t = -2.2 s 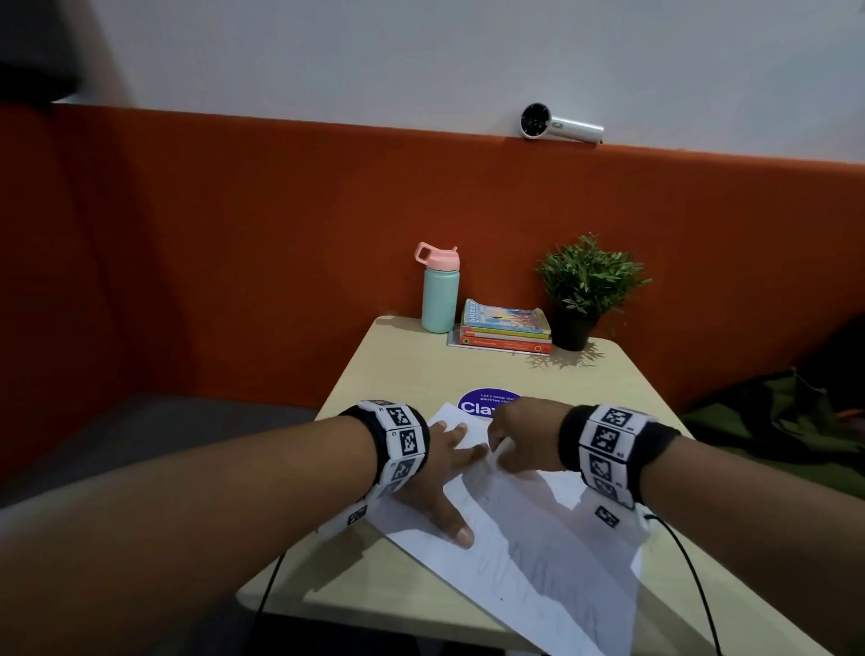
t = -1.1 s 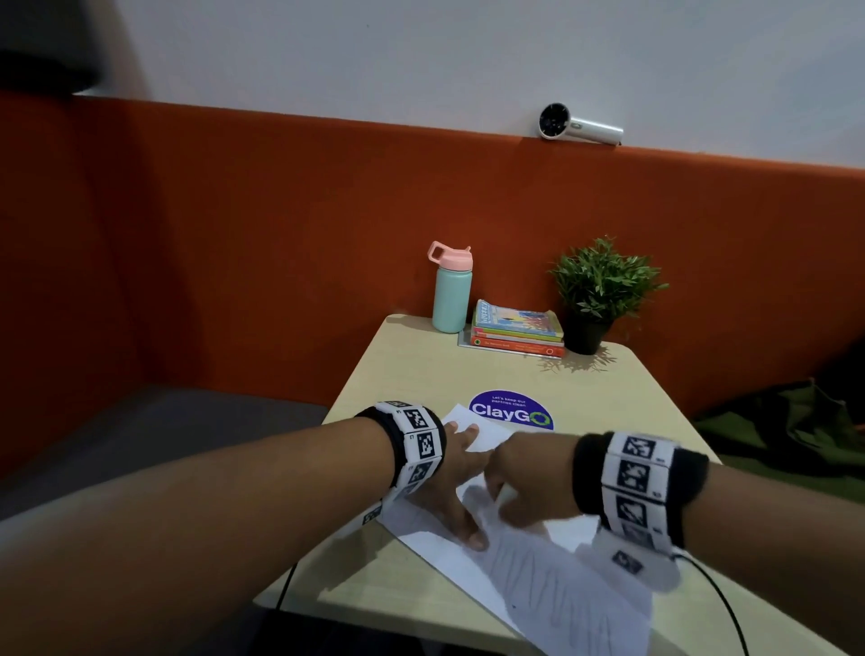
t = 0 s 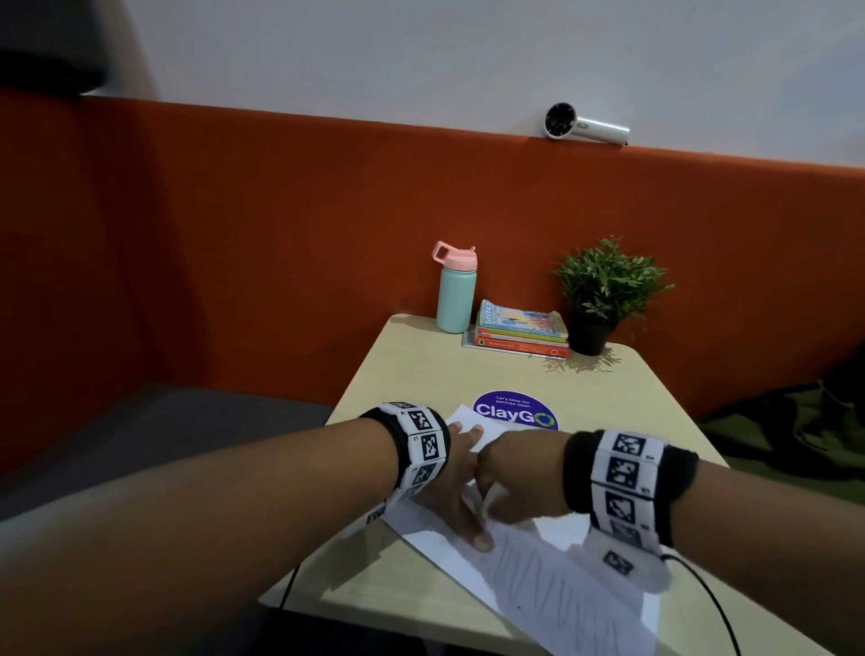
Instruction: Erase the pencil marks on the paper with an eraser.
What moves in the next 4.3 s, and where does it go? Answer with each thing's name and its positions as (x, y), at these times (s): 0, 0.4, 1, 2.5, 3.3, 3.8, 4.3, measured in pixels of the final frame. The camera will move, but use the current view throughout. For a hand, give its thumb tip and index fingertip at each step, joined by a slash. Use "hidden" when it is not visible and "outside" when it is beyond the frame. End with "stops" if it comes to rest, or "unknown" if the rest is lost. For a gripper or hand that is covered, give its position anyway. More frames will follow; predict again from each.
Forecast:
small white eraser: (492, 498) (500, 467) (505, 446) (498, 451) (501, 499) (513, 470) (524, 444)
left hand: (484, 542)/(500, 452) (483, 546)/(503, 452) (462, 531)/(491, 436) (462, 531)/(490, 436) (461, 533)/(488, 436) (462, 531)/(489, 434) (472, 534)/(493, 435)
right hand: (497, 505)/(499, 509) (488, 485)/(489, 482) (498, 458)/(497, 456) (494, 452)/(507, 454) (505, 501)/(512, 500) (509, 474)/(520, 478) (520, 447)/(527, 445)

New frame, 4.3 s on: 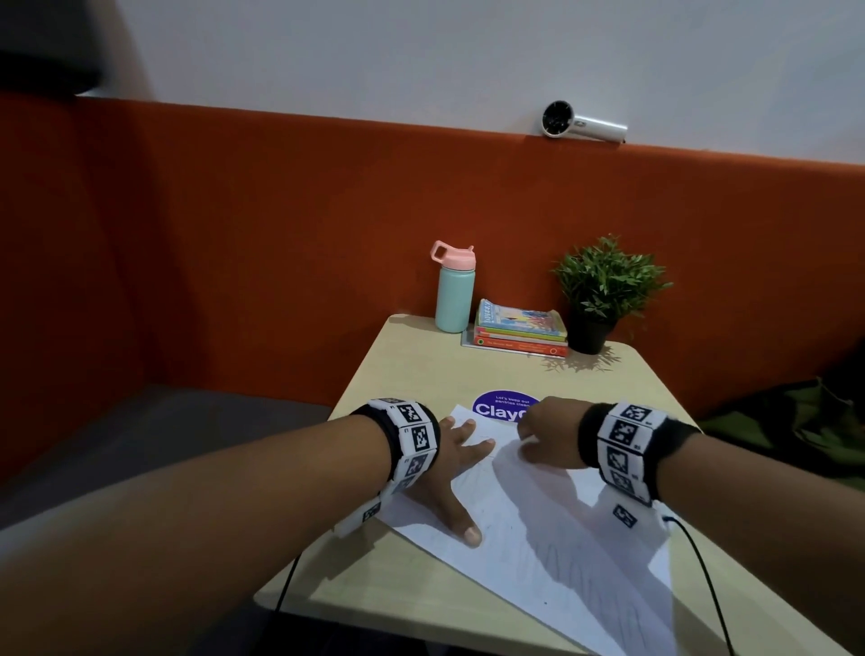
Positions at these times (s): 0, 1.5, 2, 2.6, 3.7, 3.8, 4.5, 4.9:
small white eraser: (524, 444) (539, 460) (508, 509) (513, 478) (519, 456) (497, 506) (512, 496) (513, 505)
white paper sheet with pencil marks: (537, 532) (568, 516) (565, 515) (564, 510) (568, 518) (567, 518) (566, 510) (567, 518)
right hand: (520, 447)/(527, 445) (533, 469)/(536, 466) (509, 510)/(512, 510) (516, 479)/(521, 478) (513, 462)/(514, 460) (497, 504)/(493, 506) (512, 495)/(509, 496) (514, 505)/(521, 509)

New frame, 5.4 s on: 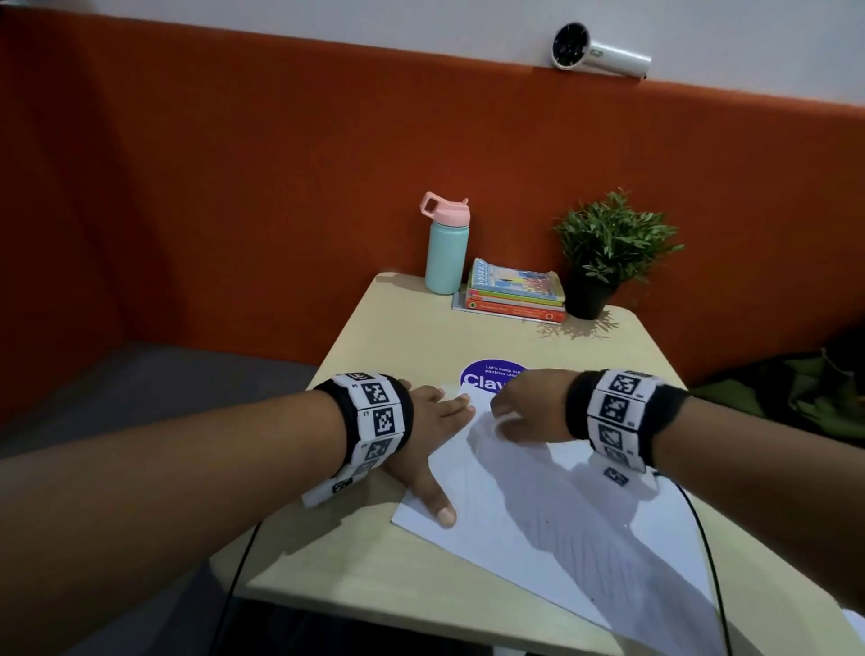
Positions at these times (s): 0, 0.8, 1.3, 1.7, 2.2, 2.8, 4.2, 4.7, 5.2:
small white eraser: (503, 421) (473, 459) (475, 436) (482, 415) (456, 470) (495, 419) (555, 434) stops
white paper sheet with pencil marks: (551, 495) (552, 494) (553, 493) (551, 492) (553, 493) (551, 493) (534, 473) stops
left hand: (451, 515)/(471, 403) (448, 515)/(472, 402) (450, 514)/(475, 403) (449, 514)/(474, 404) (448, 515)/(474, 404) (449, 515)/(471, 402) (502, 511)/(516, 426) (502, 548)/(520, 473) (478, 486)/(475, 406)
right hand: (496, 428)/(500, 427) (473, 456)/(480, 456) (466, 442)/(467, 444) (472, 417)/(488, 423) (455, 467)/(466, 469) (487, 423)/(497, 424) (557, 434)/(582, 445) stops

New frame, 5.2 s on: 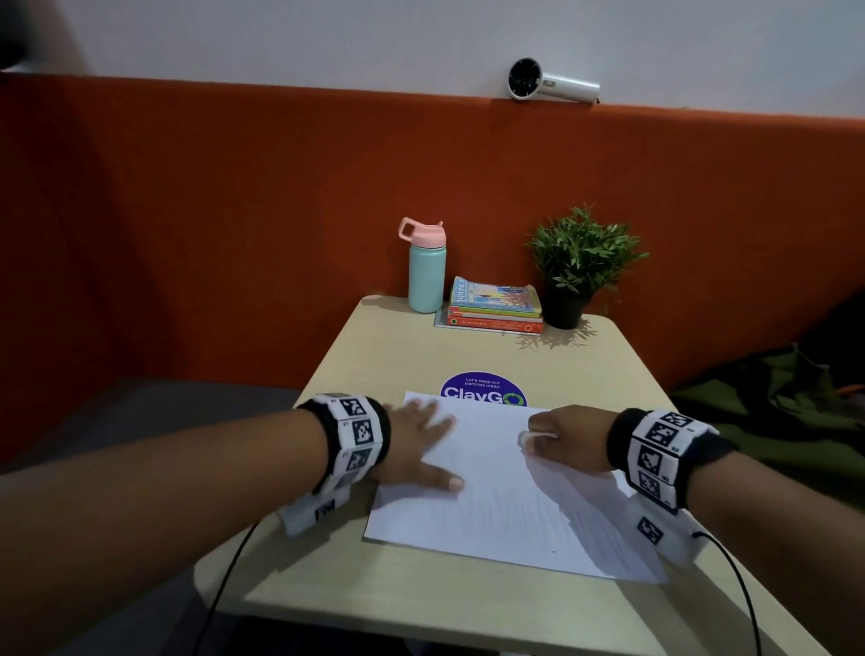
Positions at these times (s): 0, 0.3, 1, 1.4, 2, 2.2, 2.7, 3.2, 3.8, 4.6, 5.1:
small white eraser: (528, 438) (528, 438) (465, 443) (439, 499) (436, 501) (450, 451) (445, 513) (454, 440) (483, 434) (488, 456) (466, 491)
left hand: (456, 494)/(453, 417) (456, 577)/(490, 484) (419, 516)/(446, 422) (415, 521)/(451, 428) (416, 522)/(449, 425) (416, 521)/(450, 429) (415, 523)/(448, 422) (413, 523)/(451, 429) (425, 518)/(455, 418) (432, 521)/(471, 424) (429, 523)/(474, 427)
right hand: (531, 439)/(555, 449) (533, 441)/(555, 448) (465, 452)/(455, 445) (447, 496)/(427, 500) (441, 493)/(426, 501) (450, 455)/(435, 461) (448, 511)/(436, 517) (455, 443)/(447, 451) (482, 437)/(481, 439) (486, 464)/(484, 467) (467, 494)/(456, 497)

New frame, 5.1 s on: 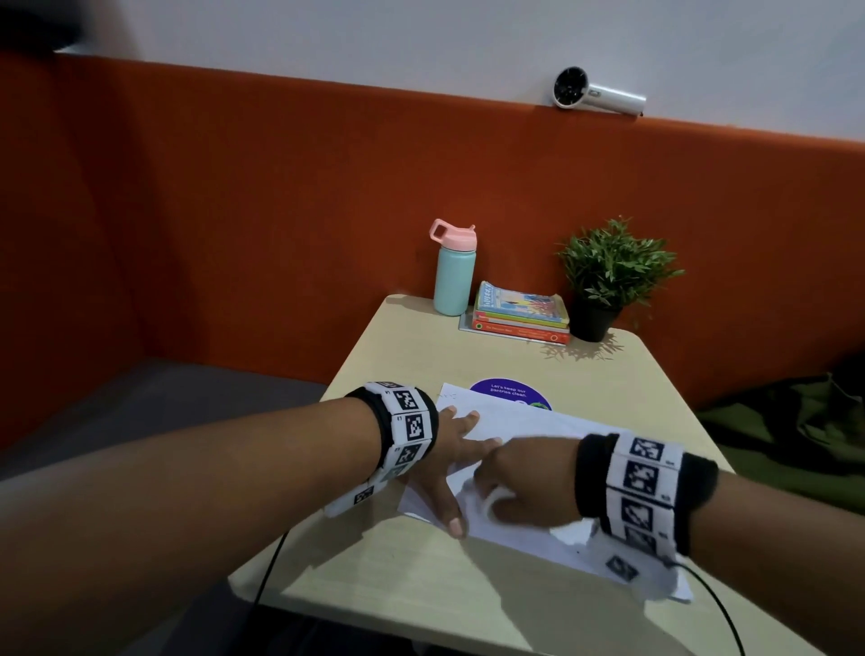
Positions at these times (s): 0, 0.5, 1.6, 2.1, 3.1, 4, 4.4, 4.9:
small white eraser: (495, 499) (507, 477) (504, 456) (524, 456) (492, 482) (506, 464) (503, 497) (504, 472)
white paper sheet with pencil marks: (538, 477) (539, 479) (539, 476) (517, 485) stops
left hand: (455, 528)/(501, 434) (455, 528)/(499, 432) (454, 529)/(501, 433) (434, 534)/(481, 435) (449, 532)/(497, 446) (456, 528)/(499, 445) (469, 532)/(504, 443) (465, 534)/(498, 451)
right hand: (497, 502)/(483, 504) (503, 485)/(493, 484) (504, 461)/(498, 463) (524, 466)/(518, 463) (492, 494)/(476, 489) (504, 476)/(489, 467) (504, 510)/(489, 505) (502, 478)/(491, 475)

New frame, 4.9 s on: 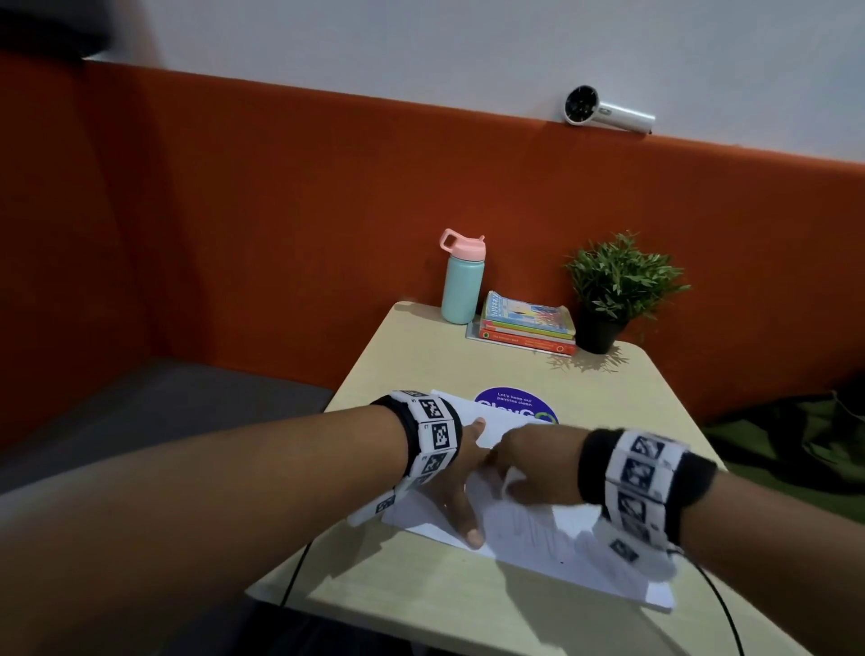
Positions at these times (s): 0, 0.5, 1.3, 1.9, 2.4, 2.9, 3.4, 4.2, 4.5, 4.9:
small white eraser: (511, 480) (508, 531) (527, 467) (528, 476) (505, 511) (534, 471) (524, 537) (541, 495) (521, 525) (532, 518)
left hand: (472, 541)/(504, 459) (472, 539)/(510, 442) (468, 538)/(514, 448) (494, 548)/(529, 445) stops
right hand: (509, 485)/(498, 482) (508, 533)/(496, 531) (524, 476)/(514, 470) (526, 480)/(520, 480) (504, 515)/(497, 516) (531, 476)/(535, 478) (524, 540)/(523, 538) (535, 508)/(550, 516) (519, 530)/(526, 535) (525, 521)/(532, 523)

